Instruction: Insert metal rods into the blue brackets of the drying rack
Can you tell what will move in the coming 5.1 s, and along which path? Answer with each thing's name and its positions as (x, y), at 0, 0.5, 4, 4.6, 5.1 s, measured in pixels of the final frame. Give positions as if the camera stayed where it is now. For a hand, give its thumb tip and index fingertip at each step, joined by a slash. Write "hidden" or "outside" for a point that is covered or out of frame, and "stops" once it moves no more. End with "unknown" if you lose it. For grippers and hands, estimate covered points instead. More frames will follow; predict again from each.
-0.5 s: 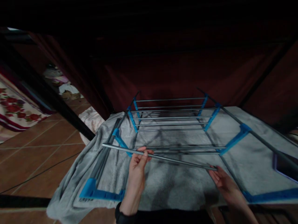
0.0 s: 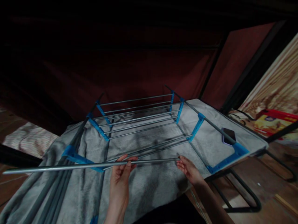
gray metal rod: (109, 164) (101, 160) (138, 160) (131, 160) (115, 154)
left hand: (131, 161)/(126, 157) (141, 161)/(135, 156) (116, 161)/(116, 156) (120, 160)/(119, 155) (128, 161)/(127, 156)
right hand: (180, 157)/(181, 159) (176, 160)/(177, 165) (187, 167)/(186, 163) (178, 168)/(178, 165) (166, 174)/(167, 174)

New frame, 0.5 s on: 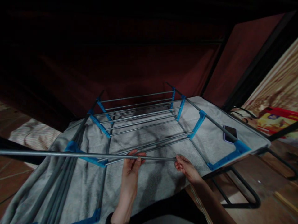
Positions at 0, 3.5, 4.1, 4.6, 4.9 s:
gray metal rod: (102, 156) (138, 156) (131, 156) (116, 150) (109, 145)
left hand: (141, 157)/(136, 152) (117, 156)/(117, 152) (120, 156)/(120, 151) (128, 157)/(128, 152) (136, 161)/(134, 156)
right hand: (177, 156)/(178, 161) (187, 164)/(186, 160) (178, 164)/(178, 162) (166, 170)/(167, 170) (160, 174)/(160, 178)

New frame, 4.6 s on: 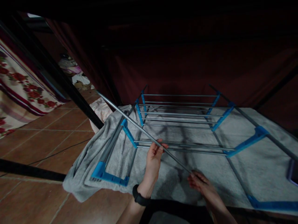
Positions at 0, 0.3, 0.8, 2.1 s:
gray metal rod: (150, 136) (146, 130) (140, 122) (193, 148)
left hand: (163, 146)/(161, 141) (168, 151)/(166, 147) (166, 156)/(164, 152) (150, 163)/(158, 158)
right hand: (192, 174)/(191, 175) (185, 174)/(183, 179) (180, 171)/(177, 172) (216, 148)/(215, 144)

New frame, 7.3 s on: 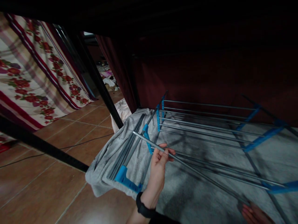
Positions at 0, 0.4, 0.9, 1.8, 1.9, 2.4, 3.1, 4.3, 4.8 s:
gray metal rod: (186, 165) (185, 163) (181, 160) (167, 145) (167, 142) (165, 132) (222, 153) (223, 188) (227, 191)
left hand: (168, 149)/(166, 146) (173, 151)/(171, 149) (183, 155)/(180, 152) (189, 166)/(186, 162) (190, 168)/(186, 164) (185, 169)/(182, 162) (172, 174)/(178, 167) (159, 171)/(167, 172) (160, 171)/(167, 169)

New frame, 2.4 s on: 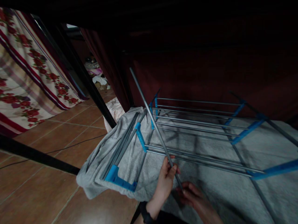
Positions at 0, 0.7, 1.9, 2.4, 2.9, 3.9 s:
gray metal rod: (157, 130) (211, 147) (213, 180) (216, 182) (216, 182) (202, 177)
left hand: (177, 164)/(174, 158) (165, 171)/(171, 163) (153, 168)/(160, 169) (154, 168)/(161, 166) (154, 168)/(161, 165) (156, 164)/(151, 159)
right hand: (184, 189)/(182, 189) (215, 167)/(212, 164) (241, 196)/(239, 186) unknown

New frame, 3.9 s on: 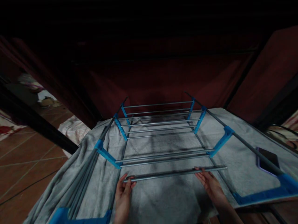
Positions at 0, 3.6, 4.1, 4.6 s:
gray metal rod: (176, 174) (178, 179) (180, 179) (183, 173)
left hand: (131, 179)/(127, 175) (134, 178)/(134, 179) stops

